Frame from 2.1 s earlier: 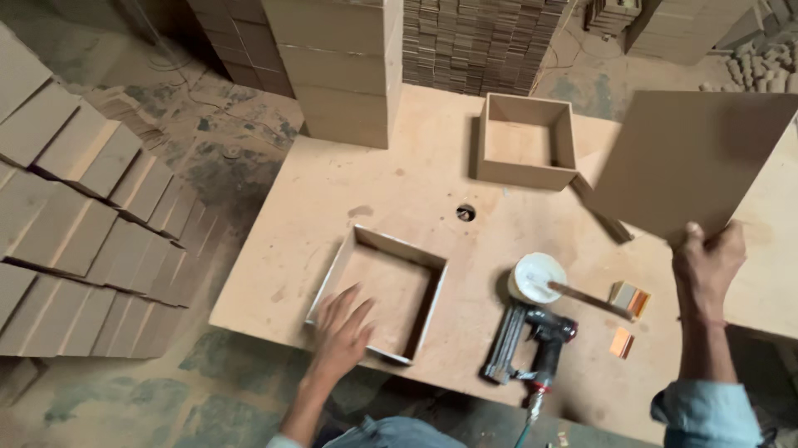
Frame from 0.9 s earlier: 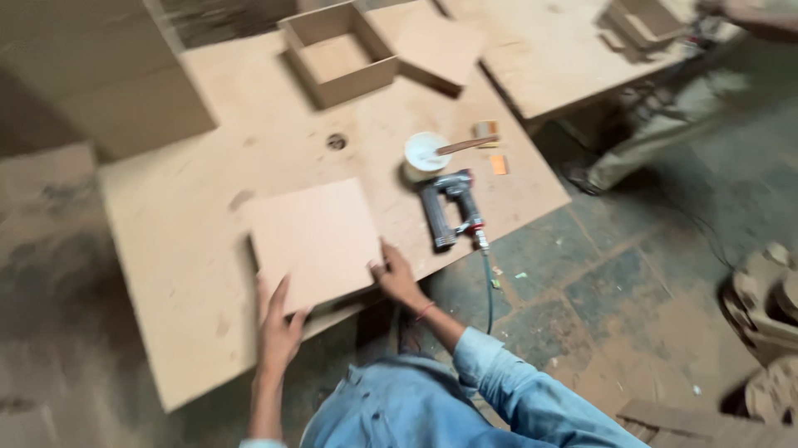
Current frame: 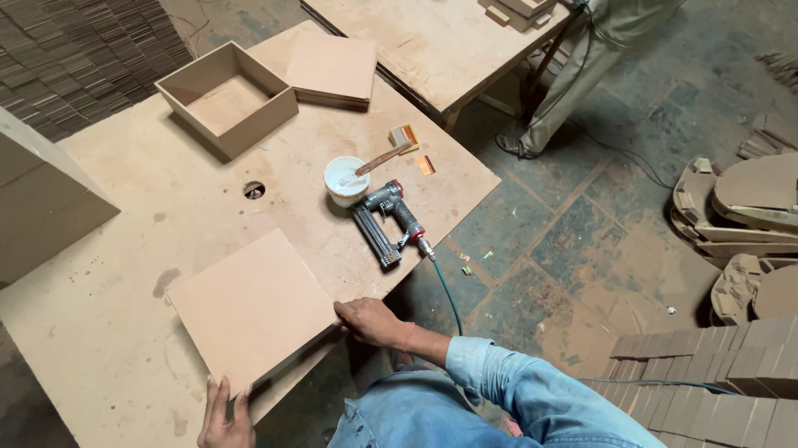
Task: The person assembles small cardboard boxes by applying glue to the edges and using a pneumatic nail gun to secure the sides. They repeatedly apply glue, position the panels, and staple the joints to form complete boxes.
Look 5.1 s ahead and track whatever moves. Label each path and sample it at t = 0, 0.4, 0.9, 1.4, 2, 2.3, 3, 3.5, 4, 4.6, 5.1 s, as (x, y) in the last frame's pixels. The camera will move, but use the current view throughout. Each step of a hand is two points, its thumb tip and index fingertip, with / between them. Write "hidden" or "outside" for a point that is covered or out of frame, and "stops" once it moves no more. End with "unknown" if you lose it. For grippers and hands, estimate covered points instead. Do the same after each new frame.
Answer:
square brown board panel: (252, 309) (255, 314) (256, 314) (258, 313) (268, 290) (266, 290) (274, 289) (275, 282) (278, 283) (283, 281) (276, 290)
left hand: (245, 392)/(227, 380) (246, 394)/(231, 386) (247, 390)/(234, 382) (245, 395)/(231, 387) (263, 370)/(251, 358) (266, 366)/(250, 357) (267, 366)/(259, 354) (268, 361)/(257, 348) (273, 364)/(262, 357) (276, 364)/(262, 354) (285, 353)/(248, 340)
right hand: (345, 325)/(341, 313) (350, 330)/(344, 316) (351, 329)/(343, 316) (349, 326)/(335, 314) (354, 297)/(342, 288) (351, 295)/(340, 283) (356, 289)/(352, 283) (355, 285)/(351, 278) (355, 284)/(350, 277) (359, 278)/(353, 273) (278, 239)/(275, 233)

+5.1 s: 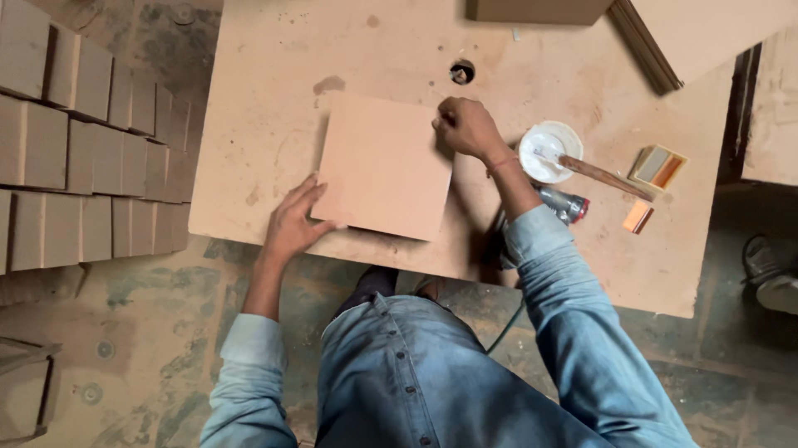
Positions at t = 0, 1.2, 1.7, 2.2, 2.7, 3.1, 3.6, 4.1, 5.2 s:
square brown board panel: (384, 165) (381, 121) (387, 158) (394, 164) (393, 170) (404, 170) (410, 171) (404, 165) (416, 174)
left hand: (336, 224)/(323, 183) (334, 243)/(297, 205) (343, 235)/(305, 189) (351, 225)/(325, 185) (349, 224)/(330, 189) (350, 224)/(341, 196) (353, 223)/(346, 199) (355, 221)/(344, 199) (358, 227)/(349, 205)
right hand: (437, 118)/(443, 107) (477, 105)/(479, 104) (458, 214)/(460, 216) (447, 232)/(457, 220) (441, 235)/(453, 222) (453, 250)/(463, 237) (461, 251)/(465, 238) (457, 142)/(465, 120) (459, 252)/(471, 237)

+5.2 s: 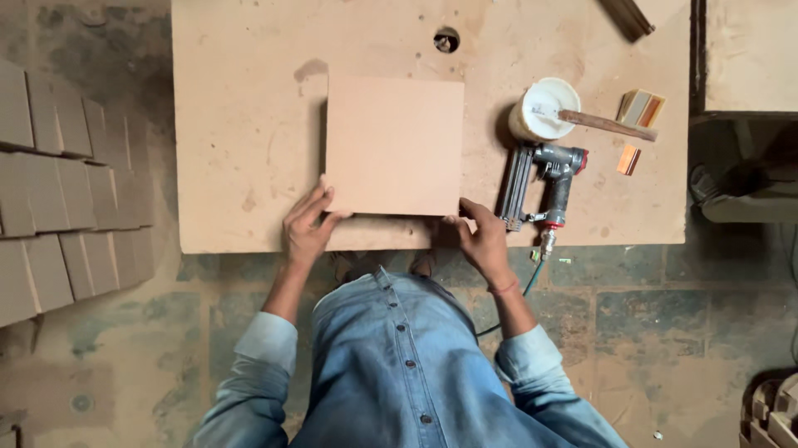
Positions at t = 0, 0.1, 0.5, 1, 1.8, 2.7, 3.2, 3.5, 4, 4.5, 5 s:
square brown board panel: (394, 146) (392, 145) (385, 148) (388, 149) (381, 142) (381, 141) (385, 139) (386, 136) (389, 133) (384, 141) (365, 139)
square brown box frame: hidden hidden hidden (389, 158) (376, 150) (376, 148) (380, 147) (380, 144) (383, 141) (380, 148) (367, 145)
pneumatic nail gun: (544, 180) (544, 180) (544, 180) (536, 171) (467, 240) (407, 236) (374, 237) (349, 232) (360, 228) (517, 212) (529, 191)
left hand: (343, 212)/(329, 191) (341, 213)/(327, 192) (337, 219)/(322, 198) (345, 216)/(331, 195) (353, 209)/(336, 189) (348, 205)/(337, 186) (347, 207)/(345, 187) (344, 213)/(347, 186) (341, 213)/(351, 183) (346, 203)/(343, 187) (444, 110)/(419, 67)
right hand: (452, 217)/(461, 199) (451, 216)/(459, 199) (456, 216)/(458, 199) (540, 187)/(547, 183) (467, 261)/(477, 262) (412, 262)/(423, 244) (384, 265)/(395, 243) (362, 259)/(373, 235) (371, 254)/(385, 237) (517, 219)/(520, 221) (538, 195)/(529, 193)

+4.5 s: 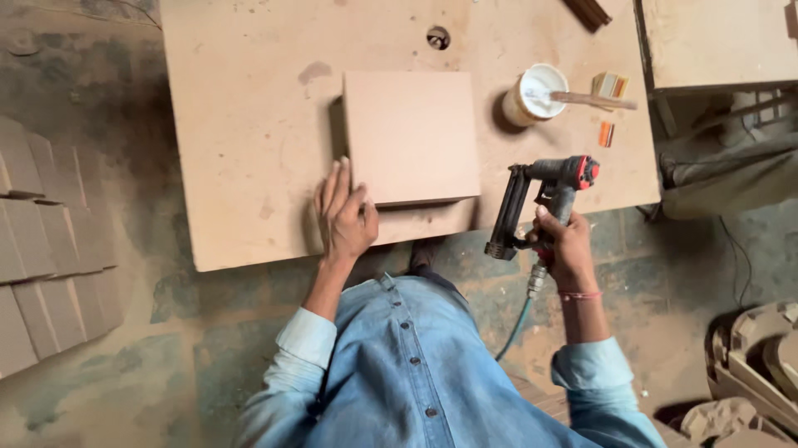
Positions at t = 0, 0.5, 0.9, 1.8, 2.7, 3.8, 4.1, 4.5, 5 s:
square brown board panel: (411, 137) (385, 137) (357, 179) (355, 165) (371, 168) (384, 150) (296, 152) (344, 128) (357, 121)
square brown box frame: (407, 144) (386, 144) (359, 185) (358, 171) (373, 176) (384, 160) (299, 161) (345, 137) (357, 129)
pneumatic nail gun: (542, 202) (534, 189) (522, 174) (509, 145) (494, 172) (488, 196) (530, 174) (545, 177) (505, 124)
left hand: (371, 199)/(367, 184) (460, 112)/(438, 71) (435, 177)/(431, 133) (441, 171)/(442, 129) (423, 216)/(365, 199) (417, 228)/(394, 210) (215, 187)/(191, 187) (342, 77)/(304, 36) (425, 153)/(420, 128)
right hand: (538, 210)/(538, 213) (540, 194)/(529, 192) (520, 187)/(512, 181) (512, 169)/(506, 153) (506, 194)/(492, 177) (506, 217)/(498, 203) (530, 194)/(536, 189) (541, 193)/(542, 188) (505, 145)/(505, 138)

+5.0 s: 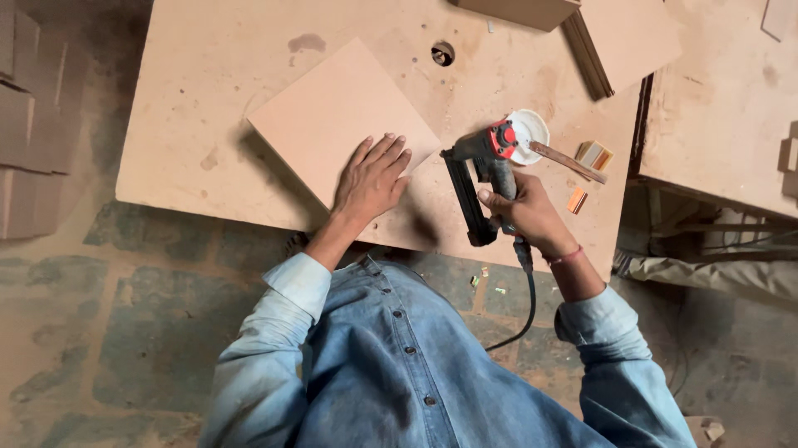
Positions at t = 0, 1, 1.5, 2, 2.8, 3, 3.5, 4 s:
square brown board panel: (345, 131) (353, 134) (355, 131) (363, 127) (361, 130) (352, 138) (384, 163) (378, 167)
square brown box frame: (344, 138) (351, 143) (353, 140) (359, 137) (358, 140) (350, 148) (379, 168) (371, 172)
pneumatic nail gun: (484, 174) (452, 193) (452, 194) (425, 223) (431, 223) (447, 238) (456, 285) (425, 292)
left hand: (405, 180)/(407, 154) (379, 215)/(354, 173) (374, 219)/(356, 185) (367, 224)/(364, 200) (371, 231)/(364, 198) (326, 210)/(314, 164) (349, 225)/(341, 191) (368, 239)/(385, 231)
right hand: (480, 195)/(483, 187) (453, 219)/(453, 199) (453, 223)/(454, 203) (430, 250)/(430, 234) (435, 252)/(435, 231) (444, 266)/(446, 251) (440, 296)/(447, 302) (410, 301)/(418, 303)

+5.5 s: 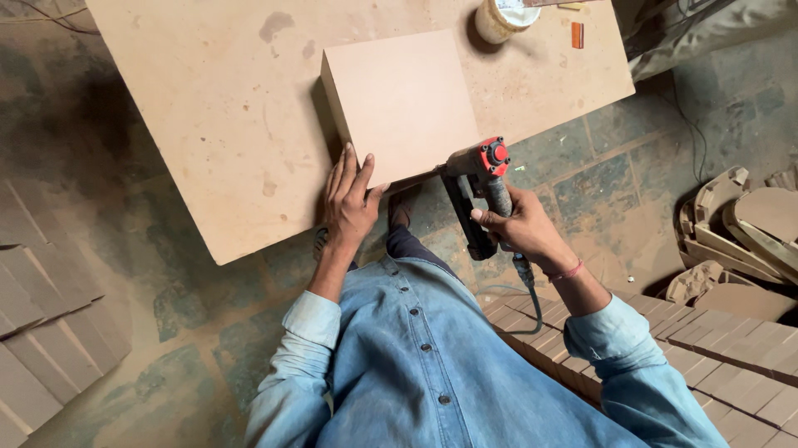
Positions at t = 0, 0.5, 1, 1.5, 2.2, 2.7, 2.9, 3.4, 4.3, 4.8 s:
square brown board panel: (403, 107) (403, 108) (406, 105) (408, 105) (404, 108) (395, 115) (375, 121) (392, 139) (341, 109) (332, 98)
square brown box frame: (398, 116) (397, 117) (400, 115) (402, 115) (399, 117) (393, 123) (375, 129) (395, 149) (351, 106) (345, 95)
pneumatic nail gun: (478, 190) (464, 192) (441, 196) (443, 198) (528, 171) (527, 107) (529, 84) (530, 97) stops
wooden glue stick: (555, 3) (555, 3) (555, 3) (555, 3) (555, 3) (555, 3) (555, 3) (555, 3) (555, 3) (529, 8)
left hand: (385, 187)/(371, 155) (372, 185)/(373, 157) (369, 183)/(376, 156) (369, 186)/(377, 156) (390, 185)/(375, 159) (363, 193)/(355, 169) (335, 181)/(315, 160) (319, 128)/(335, 132) (307, 138)/(271, 104) (302, 140)/(268, 94)
right hand: (474, 215)/(476, 199) (457, 215)/(464, 208) (431, 220)/(434, 208) (430, 220)/(436, 210) (526, 176)/(529, 184) (553, 102)/(542, 104) (557, 90)/(562, 88) (454, 95)/(440, 91) (513, 51)/(501, 15) (546, 23)/(553, 17)

